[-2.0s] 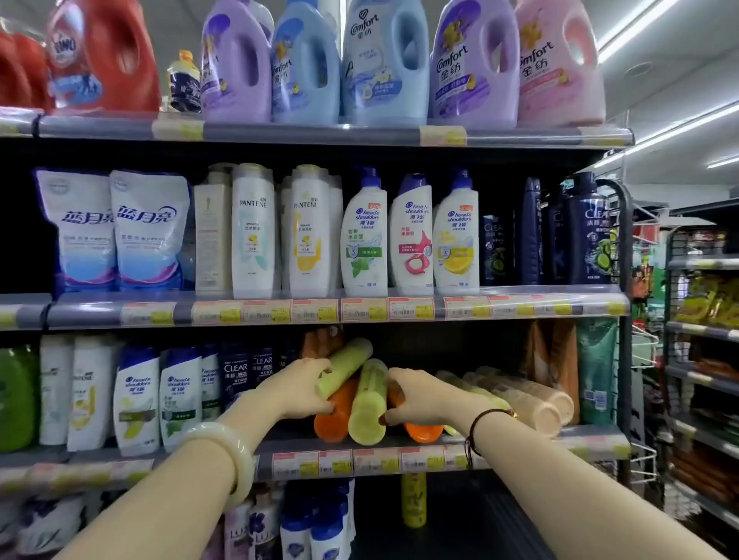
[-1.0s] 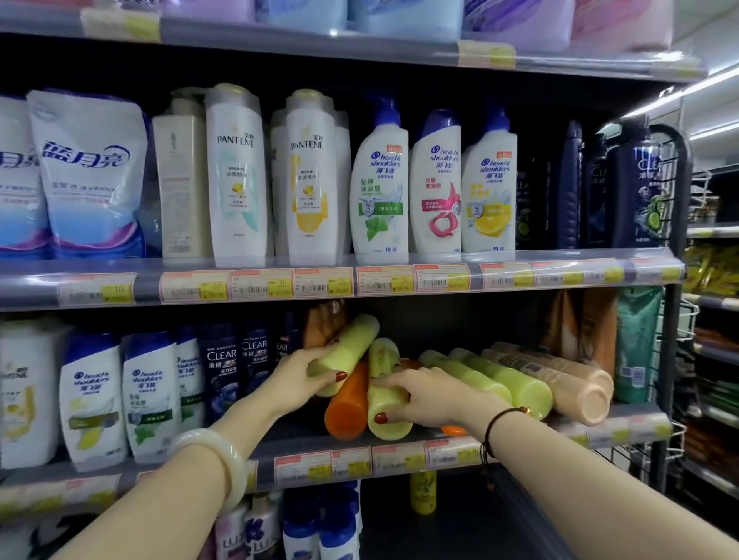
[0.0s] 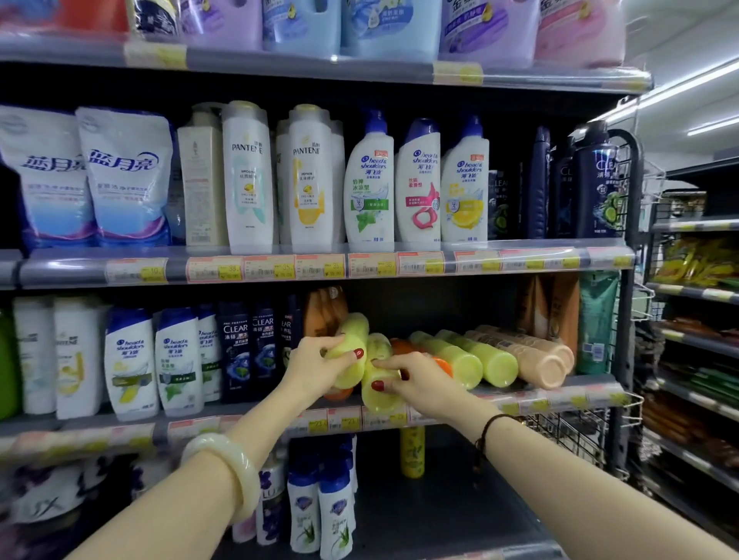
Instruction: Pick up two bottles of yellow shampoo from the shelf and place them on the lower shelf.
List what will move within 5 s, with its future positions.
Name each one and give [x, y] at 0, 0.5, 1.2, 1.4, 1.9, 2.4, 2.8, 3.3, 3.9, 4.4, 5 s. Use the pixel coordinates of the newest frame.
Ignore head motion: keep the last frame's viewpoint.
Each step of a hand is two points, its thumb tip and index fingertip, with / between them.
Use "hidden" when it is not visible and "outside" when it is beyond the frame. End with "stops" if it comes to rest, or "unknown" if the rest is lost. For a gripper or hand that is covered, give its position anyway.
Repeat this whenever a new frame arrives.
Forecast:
yellow shampoo bottle with white cap: [349, 350] [350, 362] [350, 384] [350, 387] [356, 410] [378, 457] [391, 479] [389, 479] [386, 472] [386, 472] [385, 478]
yellow shampoo bottle with white cap: [379, 372] [386, 379] [389, 392] [386, 398] [397, 420] [419, 454] [429, 476] [424, 479] [418, 469] [419, 470] [416, 477]
left hand: [361, 353]/[345, 335] [359, 375]/[343, 356] [355, 409]/[344, 402] [354, 421]/[346, 407] [364, 459]/[354, 417] [393, 505]/[385, 449] [406, 523]/[395, 477] [402, 517]/[383, 472] [397, 504]/[382, 463] [398, 503]/[380, 474] [373, 481]/[372, 463]
right hand: [373, 383]/[371, 361] [386, 376]/[390, 399] [385, 413]/[399, 408] [378, 423]/[388, 412] [392, 456]/[396, 417] [415, 493]/[411, 445] [427, 519]/[425, 468] [419, 517]/[419, 474] [414, 498]/[415, 465] [418, 503]/[419, 481] [417, 474]/[420, 446]

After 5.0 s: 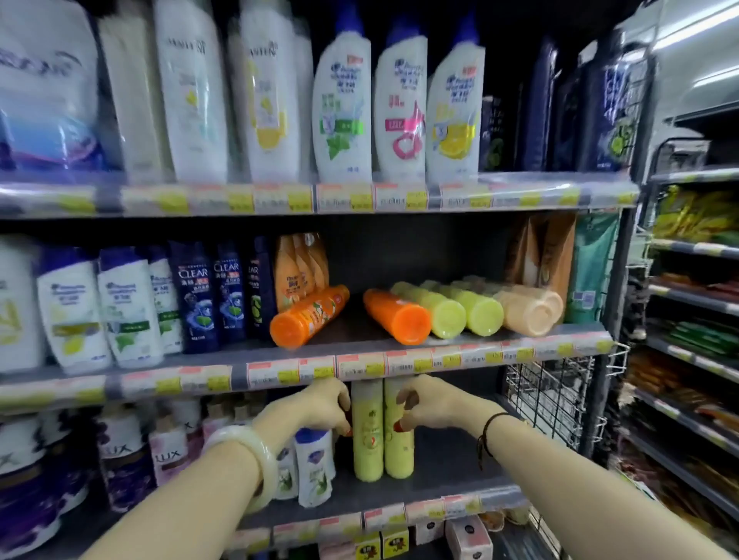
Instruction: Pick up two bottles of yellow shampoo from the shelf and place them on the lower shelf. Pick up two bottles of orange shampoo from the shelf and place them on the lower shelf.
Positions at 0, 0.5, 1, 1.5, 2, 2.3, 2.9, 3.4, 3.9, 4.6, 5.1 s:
orange shampoo bottle: [309, 315] [309, 315] [310, 317] [313, 316] [333, 318] [335, 313] [343, 333] [341, 332] [344, 335] [340, 362] [364, 410]
orange shampoo bottle: [397, 315] [397, 315] [391, 316] [392, 315] [389, 315] [383, 316] [381, 328] [379, 331] [385, 334] [387, 359] [409, 413]
left hand: [350, 433]/[349, 415] [330, 367]/[334, 345] [297, 332]/[304, 301] [302, 333]/[311, 302] [334, 329]/[339, 302] [332, 306]/[341, 289] [339, 331]/[346, 305] [346, 354]/[331, 320] [353, 373]/[330, 351] [352, 405]/[337, 358] [370, 458]/[363, 396]
right hand: [396, 426]/[399, 398] [385, 362]/[383, 339] [396, 326]/[388, 297] [398, 331]/[393, 294] [393, 328]/[386, 297] [382, 322]/[381, 292] [376, 337]/[378, 303] [376, 359]/[393, 325] [377, 373]/[395, 360] [384, 412]/[391, 367] [400, 467]/[402, 404]

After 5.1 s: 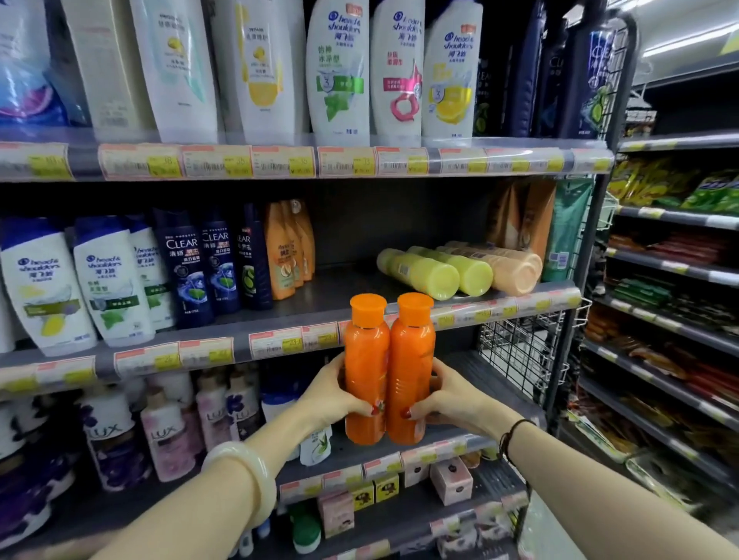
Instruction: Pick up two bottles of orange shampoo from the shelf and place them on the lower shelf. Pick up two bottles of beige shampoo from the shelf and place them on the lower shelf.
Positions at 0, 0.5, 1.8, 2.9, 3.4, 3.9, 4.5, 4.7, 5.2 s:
orange shampoo bottle: [366, 369] [400, 387] [434, 370] [439, 377] stops
orange shampoo bottle: [410, 368] [437, 384] [457, 366] [464, 369] stops
beige shampoo bottle: [514, 257] [514, 257] [514, 257] [514, 257] [514, 257] [514, 257] [506, 265] [499, 262] [498, 265]
left hand: [378, 412]/[364, 356] [416, 423]/[392, 376] [450, 390]/[424, 367] [455, 395]/[442, 380] [501, 347]/[495, 333] [528, 263]/[519, 249] [531, 275]/[510, 264] [530, 278]/[518, 269] [525, 268]/[521, 267]
right hand: [406, 417]/[402, 361] [441, 425]/[432, 382] [461, 398]/[456, 365] [477, 388]/[477, 383] [528, 335]/[522, 323] [546, 264]/[540, 251] [532, 270]/[505, 254] [537, 267]/[507, 253] [540, 263]/[516, 255]

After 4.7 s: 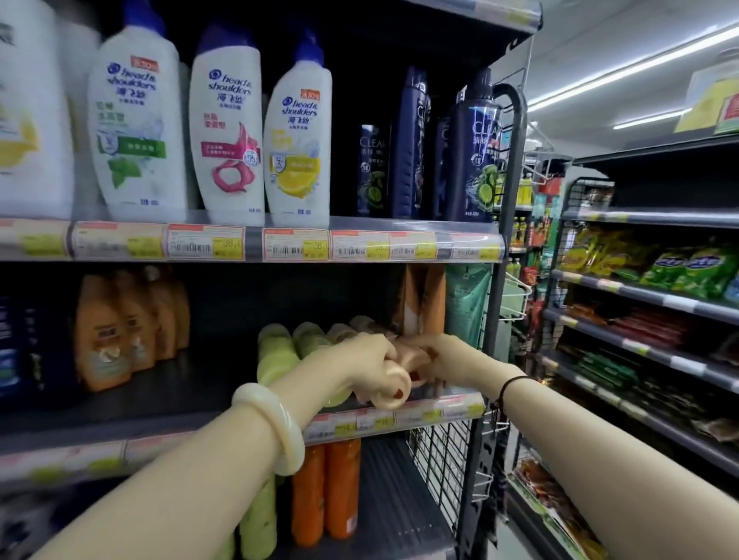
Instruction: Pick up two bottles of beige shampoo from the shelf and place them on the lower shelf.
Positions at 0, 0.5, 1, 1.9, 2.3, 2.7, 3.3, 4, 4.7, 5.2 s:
beige shampoo bottle: [379, 378] [375, 372] [384, 382] [376, 364] [378, 388] [383, 407] [413, 478] [394, 485] [390, 470] [389, 471]
beige shampoo bottle: [400, 351] [401, 354] [412, 366] [411, 362] [417, 376] [421, 388] [447, 453] [429, 476] [420, 465] [420, 465]
left hand: [398, 391]/[396, 373] [395, 376]/[399, 370] [402, 389]/[413, 384] [408, 415]/[369, 365] [403, 438]/[361, 393] [405, 436]/[369, 415] [430, 518]/[406, 454] [406, 519]/[382, 464] [403, 494]/[375, 454] [397, 493]/[374, 460]
right hand: [425, 368]/[394, 346] [430, 362]/[407, 350] [440, 375]/[416, 359] [421, 401]/[426, 399] [423, 438]/[422, 407] [426, 433]/[427, 415] [445, 512]/[438, 460] [420, 525]/[424, 483] [412, 499]/[416, 464] [413, 492]/[419, 470]

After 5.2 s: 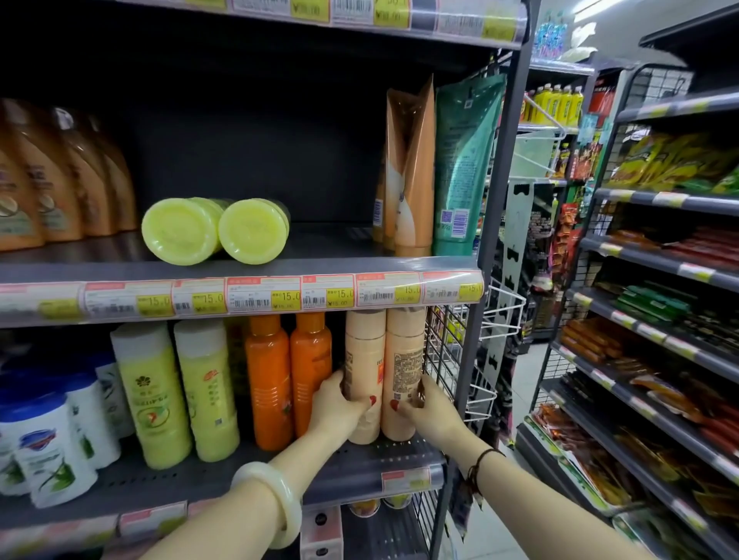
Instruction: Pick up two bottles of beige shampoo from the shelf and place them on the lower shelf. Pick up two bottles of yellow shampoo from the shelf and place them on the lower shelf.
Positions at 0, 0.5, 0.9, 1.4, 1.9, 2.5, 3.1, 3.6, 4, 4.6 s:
yellow shampoo bottle with white cap: [185, 229] [185, 229] [185, 229] [185, 229] [202, 226] [199, 226] [166, 235] [167, 234] [166, 219] [165, 264]
yellow shampoo bottle with white cap: [255, 229] [255, 229] [255, 229] [255, 229] [262, 224] [265, 231] [236, 235] [241, 238] [239, 225] [239, 256]
left hand: [374, 400]/[352, 367] [323, 457]/[324, 435] [230, 432]/[230, 411] [160, 284]/[195, 263] [165, 220]/[200, 187] [184, 228]/[212, 198] [142, 234]/[179, 202] [148, 199]/[152, 194] [141, 263]/[145, 216] [146, 289]/[130, 268]
right hand: [395, 402]/[405, 381] [376, 446]/[378, 434] [285, 403]/[292, 391] [227, 265]/[240, 250] [250, 235]/[255, 191] [249, 234]/[243, 195] [202, 233]/[200, 197] [192, 206]/[233, 226] [164, 263]/[237, 260] [174, 322]/[221, 285]

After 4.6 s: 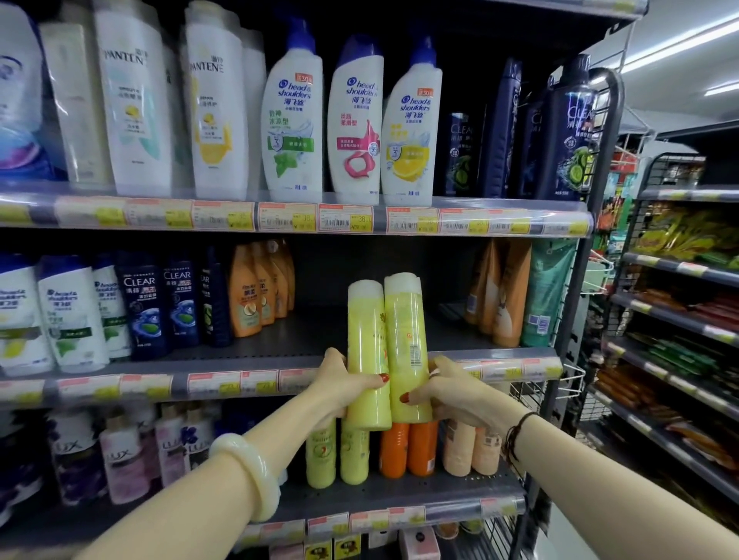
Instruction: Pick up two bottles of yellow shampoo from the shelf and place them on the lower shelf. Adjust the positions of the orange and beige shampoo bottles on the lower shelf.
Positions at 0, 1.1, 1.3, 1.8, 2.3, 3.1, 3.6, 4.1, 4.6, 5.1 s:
yellow shampoo bottle with white cap: [367, 354] [330, 451] [325, 461] [328, 449] [317, 449] [319, 447] [319, 447] [319, 446] [320, 448] [322, 440]
yellow shampoo bottle with white cap: [406, 348] [371, 440] [365, 450] [363, 445] [359, 443] [353, 444] [353, 445] [352, 445] [353, 447] [356, 432]
left hand: [387, 380]/[357, 361] [347, 486]/[334, 440] [339, 498]/[330, 454] [334, 482]/[327, 438] [322, 478]/[316, 438] [325, 472]/[313, 433] [327, 479]/[317, 439] [324, 479]/[317, 434] [325, 484]/[317, 448] [388, 481]/[383, 460]
right hand: [403, 399]/[409, 371] [364, 479]/[361, 434] [359, 491]/[359, 446] [357, 476]/[362, 441] [352, 473]/[357, 444] [346, 474]/[354, 442] [348, 471]/[366, 433] [346, 479]/[350, 430] [349, 483]/[350, 446] [415, 480]/[418, 469]

